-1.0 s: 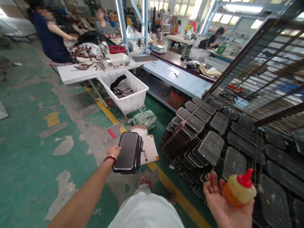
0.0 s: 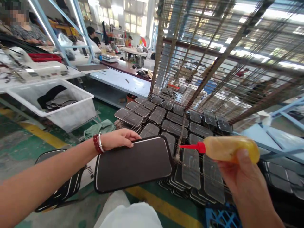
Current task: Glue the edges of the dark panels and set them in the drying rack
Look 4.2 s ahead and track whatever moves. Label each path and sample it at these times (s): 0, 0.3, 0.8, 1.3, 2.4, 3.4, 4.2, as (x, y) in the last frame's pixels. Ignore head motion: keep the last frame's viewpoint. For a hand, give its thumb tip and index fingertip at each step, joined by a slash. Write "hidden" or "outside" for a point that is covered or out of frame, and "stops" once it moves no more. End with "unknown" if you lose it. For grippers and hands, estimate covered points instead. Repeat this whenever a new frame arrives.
glue squeeze bottle with red nozzle: (227, 149) (225, 139) (207, 125) (205, 130) (205, 141) (177, 145) (184, 140)
dark rounded panel with pale edge line: (133, 164) (137, 156) (133, 135) (131, 132) (135, 137) (141, 131) (143, 119)
left hand: (134, 149)/(142, 144) (143, 142)/(153, 142) (140, 125)/(148, 127) (138, 121)/(146, 122) (137, 123)/(142, 121) (137, 121)/(141, 117) (134, 118)/(135, 114)
right hand: (241, 149)/(234, 138) (237, 138)/(232, 127) (210, 123)/(212, 117) (210, 129)/(210, 119) (211, 138)/(211, 136) (181, 142)/(183, 138) (188, 137)/(190, 136)

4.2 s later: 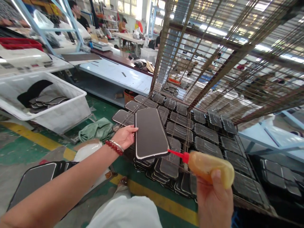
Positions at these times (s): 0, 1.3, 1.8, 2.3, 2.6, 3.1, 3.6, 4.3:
glue squeeze bottle with red nozzle: (209, 167) (200, 164) (172, 160) (189, 169) (191, 171) (245, 160) (234, 160) (213, 165)
dark rounded panel with pale edge line: (151, 132) (151, 131) (163, 133) (159, 150) (160, 154) (144, 160) (146, 160) (151, 157)
left hand: (139, 130)/(140, 124) (140, 131)/(137, 128) (162, 139)/(158, 142) (147, 140)/(148, 144) (153, 141)/(157, 138) (138, 147)/(148, 139) (140, 147)/(148, 138) (144, 145)/(152, 139)
right hand: (216, 168)/(214, 161) (205, 164)/(211, 159) (184, 159)/(177, 153) (202, 163)/(190, 156) (201, 164)/(188, 154) (264, 164)/(251, 147) (247, 160)/(242, 152) (222, 166)/(219, 158)

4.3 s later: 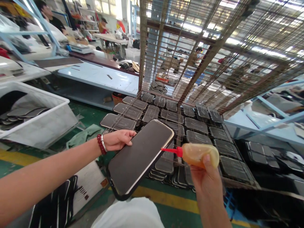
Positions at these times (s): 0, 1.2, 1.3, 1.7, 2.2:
glue squeeze bottle with red nozzle: (198, 155) (185, 168) (185, 167) (191, 150) (221, 176)
dark rounded panel with pale edge line: (141, 156) (141, 138) (140, 136) (152, 147) (183, 166)
left hand: (132, 146)/(140, 139) (132, 136)/(136, 131) (131, 135)/(134, 130) (144, 146)/(144, 138) (174, 160)/(173, 150)
right hand: (205, 154)/(203, 147) (192, 167)/(191, 156) (192, 167)/(191, 157) (198, 150)/(194, 146) (236, 179)/(231, 160)

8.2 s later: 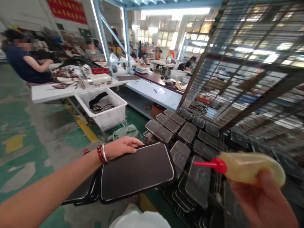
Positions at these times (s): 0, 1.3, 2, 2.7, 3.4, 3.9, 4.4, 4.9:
glue squeeze bottle with red nozzle: (248, 169) (294, 213) (269, 191) (251, 185) (230, 200) (224, 205) (242, 201) (224, 204)
dark rounded panel with pale edge line: (137, 171) (155, 176) (165, 174) (167, 171) (170, 167) (166, 156) (171, 149) (172, 149)
left hand: (137, 154)/(143, 148) (164, 157)/(173, 155) (165, 152)/(168, 147) (167, 151)/(169, 146) (166, 150)/(169, 145) (159, 145)/(160, 140) (158, 146)/(156, 142) (160, 147)/(158, 143)
right hand: (274, 169)/(255, 158) outside/(293, 184) (281, 193)/(278, 184) (260, 184)/(260, 179) (241, 200)/(237, 189) (236, 204)/(231, 190) (249, 204)/(254, 198) (230, 208)/(241, 198)

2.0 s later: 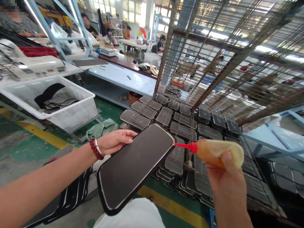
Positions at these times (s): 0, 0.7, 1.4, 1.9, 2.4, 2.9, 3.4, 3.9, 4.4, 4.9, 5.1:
glue squeeze bottle with red nozzle: (218, 153) (207, 151) (192, 168) (188, 174) (201, 165) (187, 174) (200, 163) (165, 160) (178, 158) (184, 160) (207, 153)
dark rounded panel with pale edge line: (135, 165) (139, 160) (143, 155) (139, 145) (143, 137) (145, 137) (144, 137) (151, 130) (155, 137) (154, 150) (148, 153)
left hand: (134, 142)/(138, 137) (138, 140)/(140, 134) (137, 140)/(140, 134) (130, 136)/(131, 130) (129, 137)/(127, 133) (132, 137)/(129, 134) (132, 137)/(129, 134) (147, 138)/(141, 139) (148, 146)/(148, 144) (142, 146)/(148, 136) (135, 149)/(144, 138)
right hand: (225, 152)/(224, 145) (212, 149)/(213, 145) (199, 167)/(198, 157) (195, 171)/(193, 159) (205, 167)/(209, 160) (191, 176)/(200, 164) (200, 164)/(212, 158) (176, 156)/(170, 150) (187, 152)/(178, 145) (193, 151)/(181, 145) (217, 148)/(203, 141)

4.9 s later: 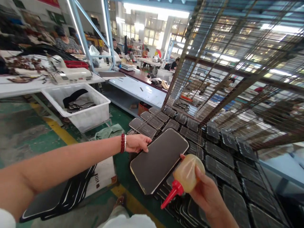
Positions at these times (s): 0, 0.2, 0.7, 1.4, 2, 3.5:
glue squeeze bottle with red nozzle: (187, 174) (212, 171) (230, 163) (219, 169) (205, 180) (206, 155)
dark rounded panel with pale edge line: (159, 159) (153, 161) (146, 171) (151, 167) (155, 160) (172, 166)
left hand: (148, 153)/(155, 144) (142, 154)/(151, 145) (136, 159)/(146, 149) (141, 158)/(150, 151) (143, 154)/(150, 147) (163, 165)/(165, 155)
right hand: (197, 166)/(186, 158) (222, 165)/(208, 158) (239, 163)/(236, 151) (227, 169)/(226, 162) (212, 180)/(210, 170) (211, 157)/(219, 152)

